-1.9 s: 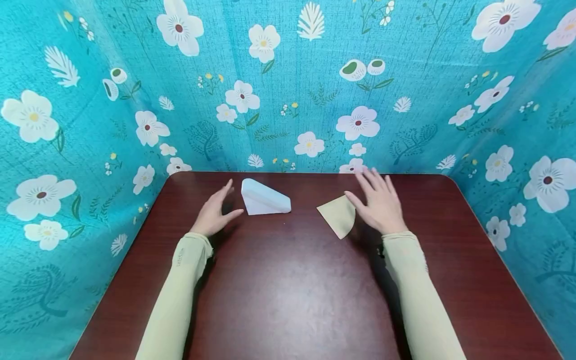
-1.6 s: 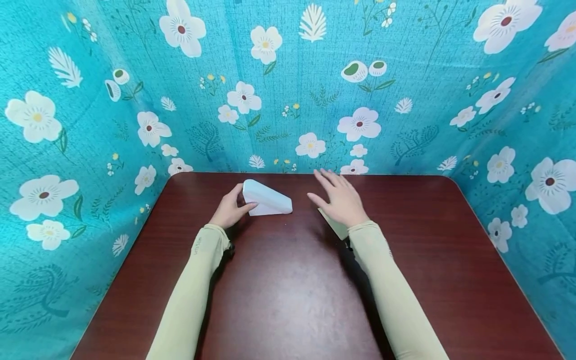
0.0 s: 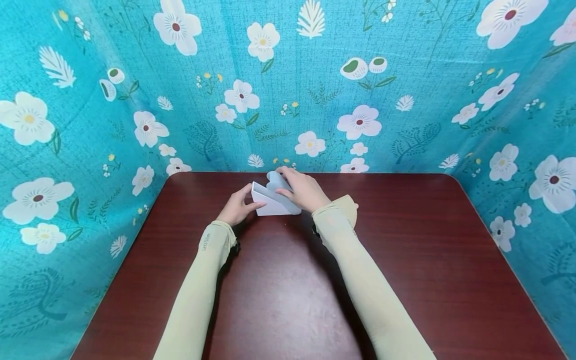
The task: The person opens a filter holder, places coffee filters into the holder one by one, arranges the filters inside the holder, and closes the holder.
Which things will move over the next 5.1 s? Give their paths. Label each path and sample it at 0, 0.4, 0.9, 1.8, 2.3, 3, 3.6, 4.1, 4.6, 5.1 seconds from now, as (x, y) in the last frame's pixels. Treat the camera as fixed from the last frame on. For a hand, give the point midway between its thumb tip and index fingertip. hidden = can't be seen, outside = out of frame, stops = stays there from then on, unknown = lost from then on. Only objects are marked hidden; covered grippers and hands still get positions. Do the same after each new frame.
white filter holder with translucent hinged lid: (273, 201) (274, 201) (275, 202) (278, 204) (279, 204) stops
right hand: (280, 182) (287, 182) (296, 179) (310, 182) (321, 184) (332, 189) (332, 189) (338, 191) (351, 201) (350, 203)

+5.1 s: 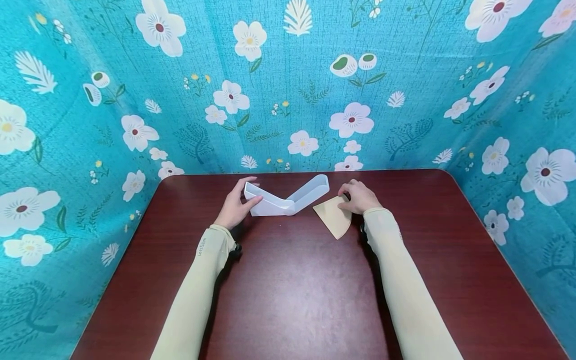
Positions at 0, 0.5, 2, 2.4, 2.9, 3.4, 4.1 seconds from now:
white filter holder with translucent hinged lid: (272, 205) (271, 205) (272, 205) (260, 202) stops
left hand: (263, 188) (263, 189) (261, 183) (269, 179) (291, 186) (320, 197) (318, 195)
right hand: (345, 201) (346, 201) (352, 196) (358, 194) (362, 196) (353, 196) (352, 198)

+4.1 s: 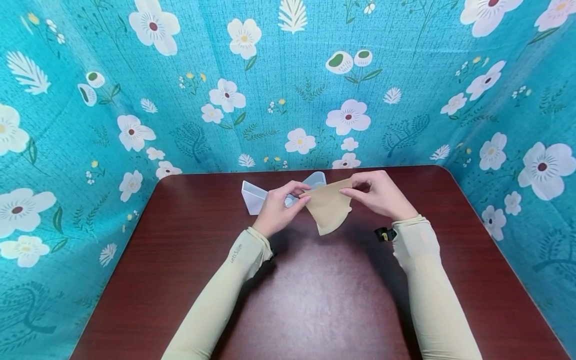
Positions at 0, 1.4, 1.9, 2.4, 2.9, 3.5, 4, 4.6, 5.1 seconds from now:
brown paper coffee filter: (328, 204) (325, 199) (325, 200) (323, 200) (321, 198) (322, 199) (322, 202) (315, 197) (297, 187)
left hand: (315, 193) (315, 192) (316, 191) (315, 190) (313, 189) (313, 190) (313, 190) (305, 186) (286, 174)
right hand: (349, 195) (343, 197) (340, 198) (341, 199) (340, 198) (339, 198) (337, 195) (330, 192) (311, 183)

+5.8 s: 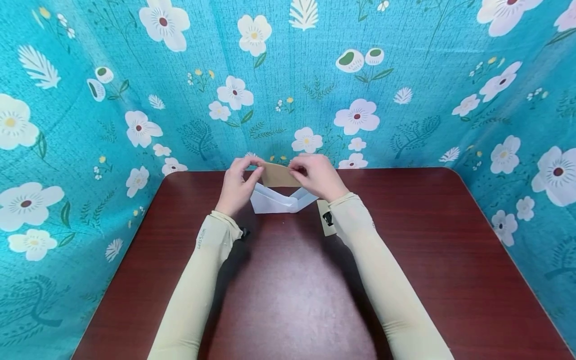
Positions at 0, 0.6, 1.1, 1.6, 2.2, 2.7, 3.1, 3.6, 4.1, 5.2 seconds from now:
brown paper coffee filter: (279, 176) (270, 179) (268, 182) (269, 185) (270, 188) stops
left hand: (269, 165) (263, 168) (262, 170) (262, 174) (264, 179) (264, 180) (264, 179) (272, 175) (303, 183) (336, 230)
right hand: (293, 172) (285, 177) (280, 177) (281, 181) (281, 185) (280, 187) (279, 186) (291, 177) (329, 164) (349, 188)

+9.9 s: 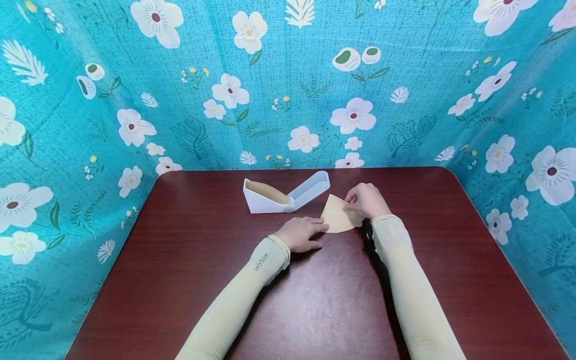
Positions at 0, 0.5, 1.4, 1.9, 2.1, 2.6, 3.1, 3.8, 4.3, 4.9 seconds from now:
brown paper coffee filter: (338, 214) (339, 211) (336, 206) (331, 202) (330, 200) (330, 201) (329, 199) (327, 198) stops
left hand: (330, 236) (327, 221) (326, 205) (322, 198) (320, 196) (319, 192) stops
right hand: (350, 206) (352, 205) (351, 199) (349, 194) (350, 194) (350, 194) (350, 194) (346, 196) stops

